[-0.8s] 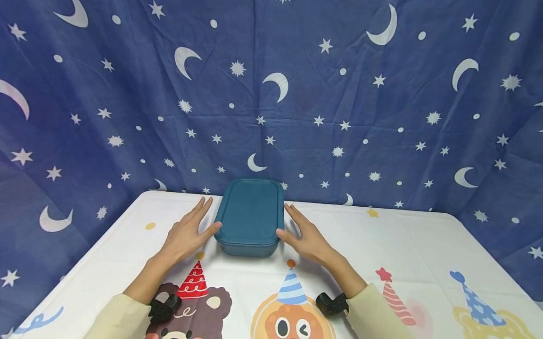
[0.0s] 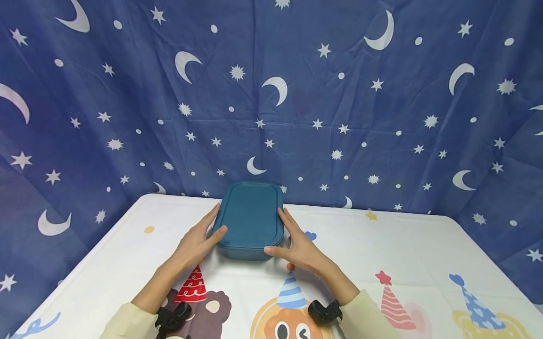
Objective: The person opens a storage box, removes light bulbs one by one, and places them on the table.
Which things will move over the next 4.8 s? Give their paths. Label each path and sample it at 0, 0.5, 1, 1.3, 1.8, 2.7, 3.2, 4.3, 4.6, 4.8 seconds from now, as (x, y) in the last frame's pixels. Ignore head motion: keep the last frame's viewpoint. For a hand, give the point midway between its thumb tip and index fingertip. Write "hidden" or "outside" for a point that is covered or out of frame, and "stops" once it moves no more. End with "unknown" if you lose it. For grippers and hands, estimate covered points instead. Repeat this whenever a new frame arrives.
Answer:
teal plastic box lid: (249, 214) (250, 214) (250, 210) (248, 204) (238, 198) (206, 198) (191, 199) (165, 210) (166, 217) (167, 222)
left hand: (221, 215) (220, 216) (219, 212) (217, 207) (206, 201) (172, 205) (153, 204) (124, 213) (126, 218) (127, 221)
right hand: (271, 227) (274, 228) (273, 225) (272, 220) (263, 214) (230, 211) (212, 212) (178, 225) (177, 232) (179, 236)

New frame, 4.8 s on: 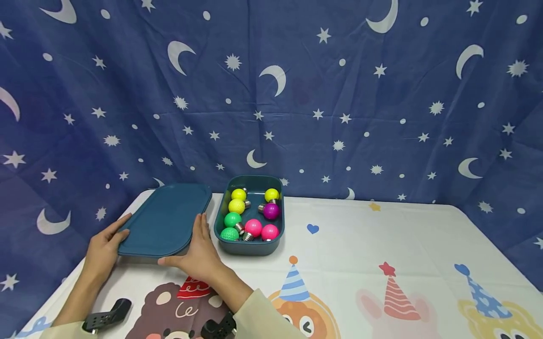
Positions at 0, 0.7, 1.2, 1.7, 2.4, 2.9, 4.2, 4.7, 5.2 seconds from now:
teal plastic box lid: (166, 219) (172, 231) (169, 230) stops
left hand: (127, 219) (136, 232) (136, 231) (137, 226) (165, 207) (203, 210) (225, 215) stops
right hand: (179, 233) (179, 245) (175, 249) (171, 244) (205, 216) (235, 199) (238, 206) (238, 206) (233, 209)

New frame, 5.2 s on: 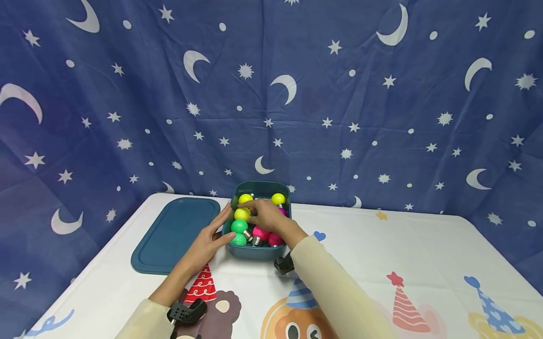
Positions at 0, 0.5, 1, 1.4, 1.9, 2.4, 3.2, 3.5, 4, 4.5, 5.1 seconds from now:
yellow light bulb: (242, 214) (242, 215) (244, 205) (269, 195) (301, 193) (306, 208) stops
right hand: (241, 213) (240, 213) (244, 205) (269, 194) (301, 192) (307, 207) (309, 210) (308, 210) (308, 209) (308, 209) (311, 205)

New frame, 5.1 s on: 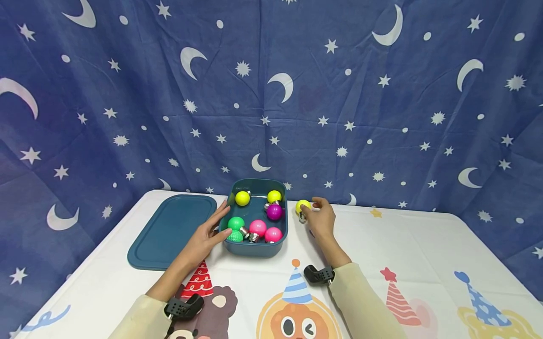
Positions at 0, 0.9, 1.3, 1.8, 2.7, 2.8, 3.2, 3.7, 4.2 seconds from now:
green light bulb: (237, 224) (237, 224) (237, 224) (237, 224) (236, 223) (236, 223) (236, 222) (239, 212) (261, 196)
right hand: (307, 202) (284, 193) (261, 203) (241, 215) (235, 222) (234, 222) (233, 219) (236, 212) (259, 194)

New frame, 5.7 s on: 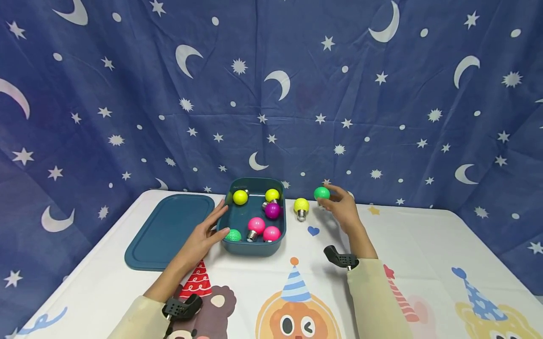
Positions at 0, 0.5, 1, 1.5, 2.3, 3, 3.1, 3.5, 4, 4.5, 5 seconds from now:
green light bulb: (322, 195) (320, 205) stops
right hand: (321, 191) (318, 203) (318, 203) (319, 203) (316, 203) (323, 203) (322, 203) (321, 203) (320, 202) stops

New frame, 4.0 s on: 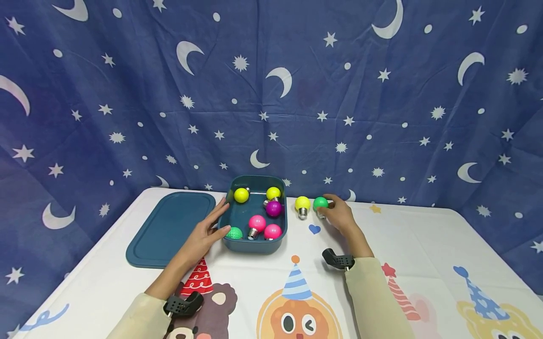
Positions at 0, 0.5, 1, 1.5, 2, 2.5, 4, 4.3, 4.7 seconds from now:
right hand: (321, 201) (319, 200) (317, 200) (319, 202) (321, 202) (319, 202) (327, 195) (322, 184) (297, 185)

